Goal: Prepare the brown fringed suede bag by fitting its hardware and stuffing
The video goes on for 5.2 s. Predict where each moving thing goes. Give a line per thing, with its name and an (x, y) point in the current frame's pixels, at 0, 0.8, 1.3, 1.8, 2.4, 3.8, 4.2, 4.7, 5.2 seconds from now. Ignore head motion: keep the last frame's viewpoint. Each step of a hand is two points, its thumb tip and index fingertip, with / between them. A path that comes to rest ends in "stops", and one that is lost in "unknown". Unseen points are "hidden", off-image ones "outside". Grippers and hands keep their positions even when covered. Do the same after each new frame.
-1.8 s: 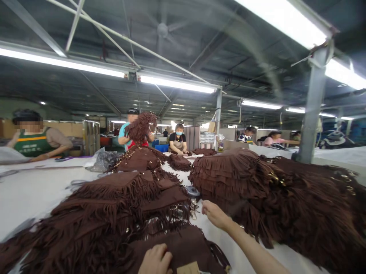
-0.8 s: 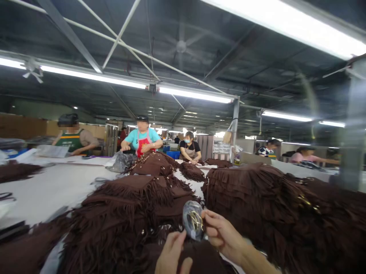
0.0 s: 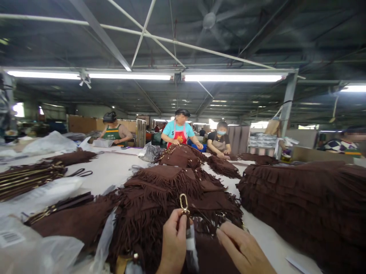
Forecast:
brown fringed suede bag: (207, 255) (207, 255) (207, 255) (207, 255) (207, 255) (207, 255) (207, 255) outside outside
plastic-wrapped coiled strap with gold clasp: (190, 240) (188, 245) (190, 248) (190, 247) (191, 248) outside outside outside outside
thin tag string: (201, 215) (200, 224) (201, 227) (201, 228) (201, 228) (254, 248) hidden hidden hidden
left hand: (185, 215)/(189, 219) (182, 215)/(184, 210) (183, 217)/(186, 211) (183, 216)/(185, 211) (185, 218)/(188, 212) (226, 263)/(234, 256) outside (214, 245)/(217, 258) (213, 244)/(216, 258)
right hand: (216, 231)/(225, 251) (214, 241)/(225, 262) (215, 242)/(228, 263) (217, 242)/(226, 264) (217, 242)/(226, 264) (259, 245)/(258, 258) outside outside outside

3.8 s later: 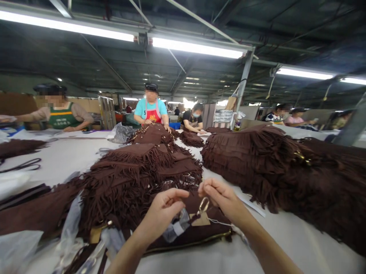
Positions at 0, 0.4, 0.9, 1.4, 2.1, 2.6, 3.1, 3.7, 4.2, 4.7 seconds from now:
brown fringed suede bag: (189, 221) (189, 221) (192, 216) (182, 213) (183, 197) (184, 197) (187, 195) (187, 195) (188, 194) (190, 193)
plastic-wrapped coiled strap with gold clasp: (180, 225) (249, 236) (248, 257) (217, 243) (217, 236) (224, 227) (226, 225) (226, 223) (226, 220) (226, 217)
left hand: (182, 203)/(189, 198) (190, 242)/(193, 230) (179, 197)/(180, 204) (178, 197)/(180, 205) (190, 214)/(194, 217) (198, 208)/(204, 206) (199, 207)/(207, 195) (198, 205)/(208, 198) (197, 204)/(200, 195) (198, 202)/(203, 195)
right hand: (204, 186)/(203, 194) (257, 185)/(255, 188) (231, 231)/(227, 234) (210, 223)/(205, 229) (200, 216)/(203, 222) (213, 206)/(214, 213) (214, 206)/(214, 211) (213, 205)/(212, 209) (209, 202)/(211, 207) (210, 199)/(213, 203)

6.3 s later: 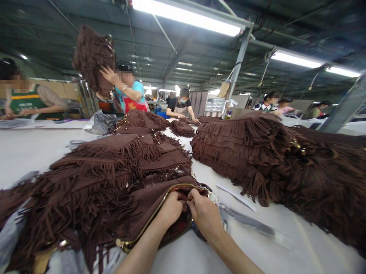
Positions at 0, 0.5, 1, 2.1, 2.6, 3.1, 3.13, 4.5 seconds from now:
brown fringed suede bag: (166, 204) (161, 204) (167, 206) (166, 203) (163, 203) (162, 206) (162, 206) (160, 209)
left hand: (185, 205)/(193, 204) (182, 199)/(189, 199) (209, 216)/(206, 213) (204, 209)/(200, 208) (202, 207)/(198, 205) (200, 200)/(200, 193) (200, 200)/(199, 193) (200, 204)/(199, 197)
right hand: (192, 202)/(189, 200) (199, 209)/(195, 209) (215, 192)/(209, 191) (218, 189)/(215, 198) (212, 192)/(208, 200) (206, 198)/(204, 199) (206, 198)/(204, 200) (202, 200)/(203, 205)

